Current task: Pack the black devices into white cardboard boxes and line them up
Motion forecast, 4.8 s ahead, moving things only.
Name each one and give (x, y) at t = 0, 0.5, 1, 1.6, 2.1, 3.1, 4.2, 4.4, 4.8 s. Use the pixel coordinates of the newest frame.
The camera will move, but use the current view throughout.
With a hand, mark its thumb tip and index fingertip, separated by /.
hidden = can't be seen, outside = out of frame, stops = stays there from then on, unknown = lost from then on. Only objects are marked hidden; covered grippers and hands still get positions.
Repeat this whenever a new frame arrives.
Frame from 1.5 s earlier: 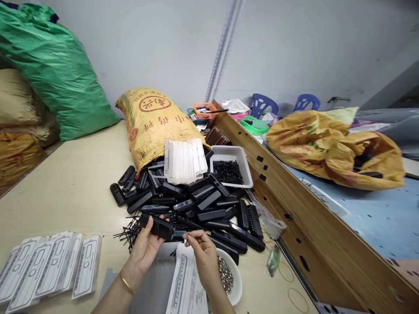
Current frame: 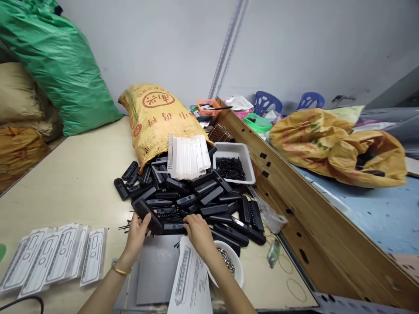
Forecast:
black plastic device: (148, 217) (159, 201) (168, 203) (157, 212) (157, 212) hidden hidden hidden hidden
white cardboard box: (189, 279) (190, 271) (194, 245) (169, 250) (175, 247) (152, 240) (158, 221) (164, 220) (167, 225)
left hand: (153, 214)/(149, 205) (160, 197)/(155, 192) (169, 199)/(161, 189) (173, 225)/(179, 217) (179, 224)/(169, 207) (160, 237)/(154, 215) (164, 227)/(155, 205) (169, 229)/(159, 208) (172, 230)/(168, 214)
right hand: (188, 223)/(184, 225) (205, 263)/(197, 246) (210, 256)/(206, 250) (188, 212)/(190, 211) (181, 211)/(183, 218) (166, 213)/(162, 210) (175, 198)/(172, 195) (174, 215)/(172, 217) (169, 213)/(167, 213)

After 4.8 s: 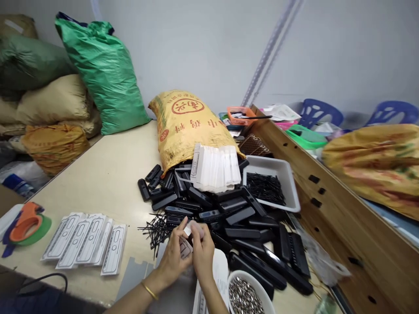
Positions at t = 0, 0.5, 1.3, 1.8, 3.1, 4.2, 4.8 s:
white cardboard box: (186, 242) (179, 238) (183, 242) (181, 238) (97, 243) stops
left hand: (190, 248)/(187, 230) (187, 244)/(182, 234) (191, 242)/(179, 223) (190, 247)/(180, 223) (73, 216)/(62, 221) (80, 215)/(72, 207) (165, 207)/(166, 199)
right hand: (189, 229)/(187, 228) (188, 229)/(186, 226) (188, 234)/(186, 226) (186, 246)/(181, 234) (119, 259)/(119, 237) (112, 263)/(122, 236) (248, 289)/(242, 291)

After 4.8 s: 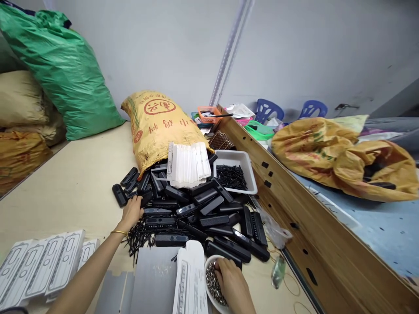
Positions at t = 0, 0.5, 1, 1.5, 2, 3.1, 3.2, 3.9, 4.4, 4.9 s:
black plastic device: (143, 199) (152, 191) (170, 218) (165, 227) (165, 231) (153, 215) (163, 215) (162, 220) stops
white cardboard box: (190, 281) (190, 281) (190, 281) (190, 281) (190, 281) (187, 280) (187, 281) (186, 275) (176, 270) (172, 273)
left hand: (144, 208)/(145, 199) (154, 193)/(152, 185) (166, 220)/(164, 207) (163, 219)/(164, 216) (164, 223)/(164, 219) (154, 212)/(155, 208) (165, 212)/(163, 209) (189, 255)/(190, 239) (179, 235)/(169, 223) (179, 241)/(164, 217)

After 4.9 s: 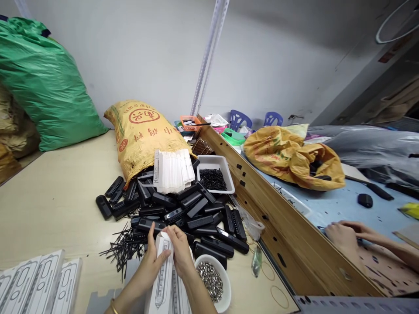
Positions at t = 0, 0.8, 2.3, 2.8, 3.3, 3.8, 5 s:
white cardboard box: (162, 275) (155, 280) (146, 236) (150, 241) (138, 237) (38, 296) (58, 289)
black plastic device: hidden hidden hidden (142, 226) (142, 226) (142, 226) (155, 229)
left hand: (167, 243)/(152, 222) (156, 246)/(151, 231) (154, 246)/(140, 222) (158, 249)/(153, 228) (152, 243)/(146, 227) (81, 250)/(81, 233) (149, 238)/(151, 227)
right hand: (168, 228)/(165, 235) (171, 241)/(167, 240) (168, 215)/(169, 207) (155, 230)/(154, 228) (148, 245)/(144, 236) (179, 241)/(177, 240) (202, 255)/(200, 253)

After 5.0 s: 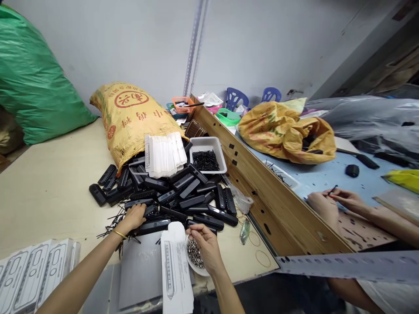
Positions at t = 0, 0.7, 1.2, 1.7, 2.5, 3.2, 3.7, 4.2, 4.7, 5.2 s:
black plastic device: (149, 210) (141, 205) (143, 212) (141, 210) (145, 206) (148, 203) stops
white cardboard box: (175, 269) (175, 269) (175, 269) (175, 269) (173, 258) (164, 252) (162, 249) (156, 244) (149, 245) (150, 247)
left hand: (145, 219)/(147, 209) (141, 199)/(145, 198) (143, 206)/(146, 202) (142, 206)/(144, 201) unknown
right hand: (192, 230)/(191, 228) (160, 219)/(159, 219) (161, 220)/(158, 222) (163, 220)/(159, 223) (183, 230)/(181, 231) (179, 225)/(181, 225) (173, 217)/(176, 221) (162, 213)/(160, 214) (154, 205)/(156, 212) (162, 215)/(161, 217)

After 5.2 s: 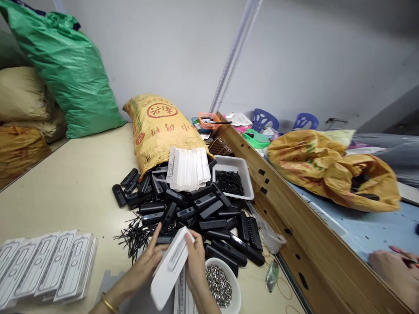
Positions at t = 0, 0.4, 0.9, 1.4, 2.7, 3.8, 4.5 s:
black plastic device: (169, 216) (173, 206) (186, 212) (174, 229) hidden hidden hidden
white cardboard box: (171, 266) (151, 232) (158, 236) (157, 232) (163, 233) (160, 234) (42, 261)
left hand: (167, 251)/(165, 227) (152, 243)/(145, 223) (155, 247)/(153, 222) (154, 240)/(155, 218) (163, 242)/(160, 217) (169, 242)/(162, 222) (138, 226)/(141, 218)
right hand: (184, 234)/(182, 234) (166, 222)/(159, 219) (190, 206)/(199, 204) (176, 229)/(185, 223) (189, 215)/(185, 217) (162, 239)/(158, 231) (220, 263)/(216, 263)

